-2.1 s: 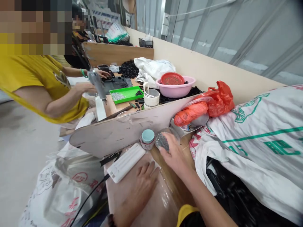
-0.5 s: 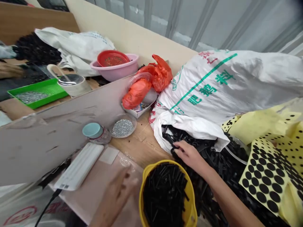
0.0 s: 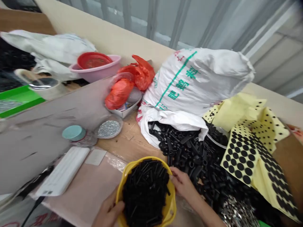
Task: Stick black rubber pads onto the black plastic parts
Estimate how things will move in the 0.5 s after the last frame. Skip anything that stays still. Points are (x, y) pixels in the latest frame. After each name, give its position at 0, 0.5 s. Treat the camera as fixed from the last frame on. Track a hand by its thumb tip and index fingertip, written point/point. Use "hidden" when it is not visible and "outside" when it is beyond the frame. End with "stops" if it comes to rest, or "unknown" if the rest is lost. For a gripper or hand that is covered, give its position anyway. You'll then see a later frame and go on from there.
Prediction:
yellow plastic colander basket: (146, 192) (141, 182)
left hand: (126, 201)/(132, 185) (129, 154)/(129, 148)
right hand: (169, 177)/(164, 173) (191, 151)/(193, 142)

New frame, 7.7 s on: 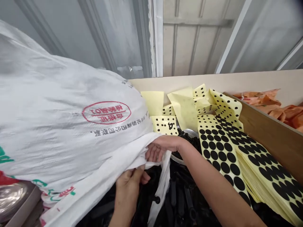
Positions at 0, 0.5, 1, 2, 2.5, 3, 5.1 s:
large white woven sack with green print: (71, 123) (89, 123) (90, 125) (108, 126) (89, 126) (99, 112) (107, 105)
left hand: (147, 165)/(146, 172) (139, 158)/(134, 167) (143, 172)/(138, 176) (149, 166)/(146, 179) (152, 172)/(153, 167) outside outside
right hand: (145, 145)/(147, 159) (163, 174)/(159, 165) (158, 166)/(152, 163) (164, 148)/(163, 152) (157, 129)/(155, 130) unknown

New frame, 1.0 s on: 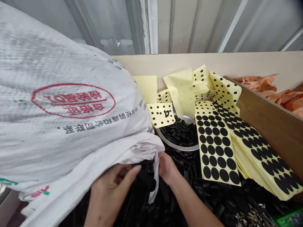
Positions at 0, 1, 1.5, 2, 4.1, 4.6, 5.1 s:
large white woven sack with green print: (69, 113) (93, 114) (69, 115) (78, 97) (90, 88) (115, 96) (90, 94)
left hand: (138, 164)/(133, 168) (144, 157)/(141, 171) (148, 164)/(149, 158) outside (65, 222)/(66, 217) (32, 193)/(35, 189) outside
right hand: (154, 154)/(149, 151) (161, 136)/(160, 141) (152, 116)/(151, 117) unknown

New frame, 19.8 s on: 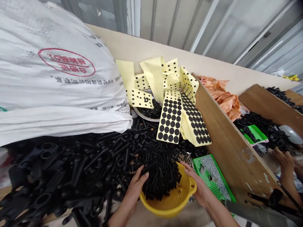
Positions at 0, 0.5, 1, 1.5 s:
yellow plastic colander basket: (167, 188) (167, 200) (166, 190) (152, 168)
left hand: (147, 171)/(145, 165) (151, 181)/(149, 168) (155, 182)/(155, 171) (138, 159)/(136, 153)
right hand: (184, 169)/(180, 162) (185, 190)/(180, 172) (185, 186)/(183, 167) (174, 167)/(171, 151)

